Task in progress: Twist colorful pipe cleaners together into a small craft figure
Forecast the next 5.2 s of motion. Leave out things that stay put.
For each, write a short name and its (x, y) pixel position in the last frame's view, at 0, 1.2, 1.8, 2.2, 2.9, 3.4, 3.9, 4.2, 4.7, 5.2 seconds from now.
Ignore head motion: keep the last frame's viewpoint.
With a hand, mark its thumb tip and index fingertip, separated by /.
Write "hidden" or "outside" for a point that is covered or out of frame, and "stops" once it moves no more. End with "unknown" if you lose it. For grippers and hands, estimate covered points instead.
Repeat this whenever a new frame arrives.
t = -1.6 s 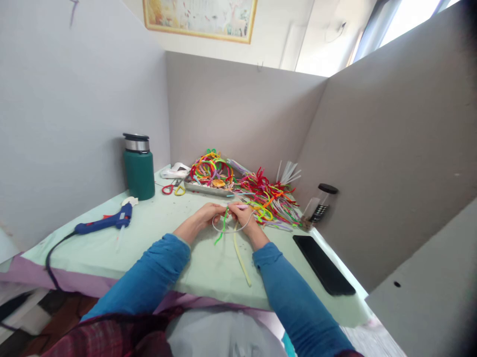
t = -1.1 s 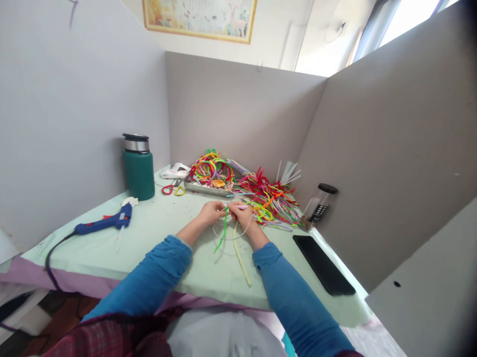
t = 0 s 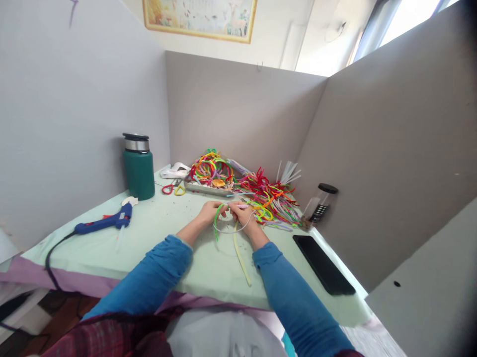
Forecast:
green pipe cleaner: (216, 218) (209, 203) (213, 202) (222, 204) (223, 207) (216, 218) (207, 230) (225, 224) (227, 224) (227, 228)

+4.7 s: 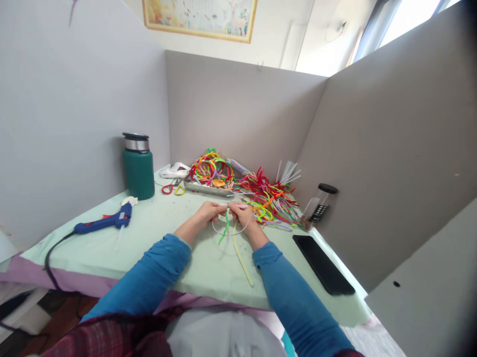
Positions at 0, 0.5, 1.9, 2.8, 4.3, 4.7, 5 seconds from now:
green pipe cleaner: (227, 224) (227, 228) (220, 213) (210, 202) (213, 200) (220, 201) (220, 199)

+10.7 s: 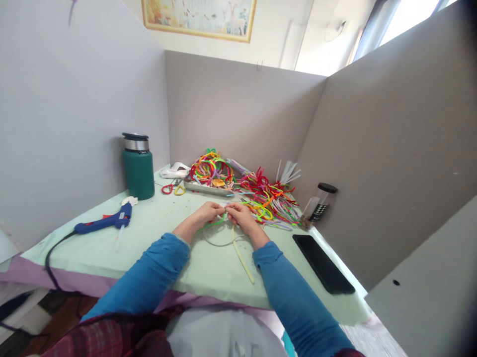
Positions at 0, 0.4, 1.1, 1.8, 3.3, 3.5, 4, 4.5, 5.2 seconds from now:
green pipe cleaner: (217, 220) (219, 219) (218, 220) (221, 205) (218, 202) (218, 202) (218, 203) (221, 209) (216, 197)

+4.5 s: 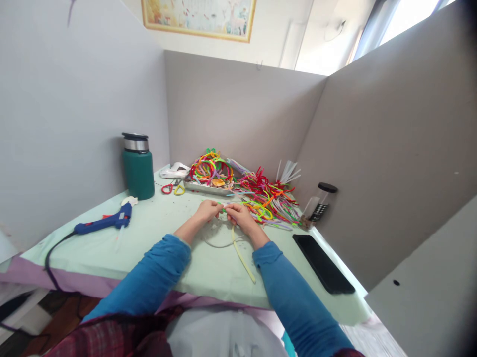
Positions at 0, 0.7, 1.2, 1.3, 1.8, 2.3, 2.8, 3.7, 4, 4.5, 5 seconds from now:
green pipe cleaner: (221, 209) (216, 197) (215, 196) (215, 196) (216, 198) (219, 203) (222, 210) (220, 207) stops
left hand: (223, 206)/(221, 214) (223, 206)/(222, 209) (223, 207)/(221, 209) (223, 207)/(221, 209) (227, 208)/(223, 212) (225, 208)/(220, 214) (222, 209)/(219, 214) (225, 206)/(223, 207) (224, 207)/(224, 207) stops

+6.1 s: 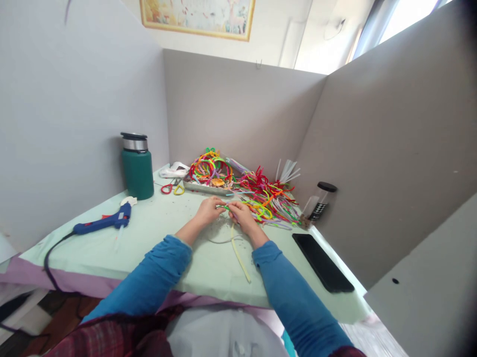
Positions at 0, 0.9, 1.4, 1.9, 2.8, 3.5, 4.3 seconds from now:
left hand: (224, 209)/(226, 205) (225, 209)/(223, 209) (226, 208)/(224, 211) stops

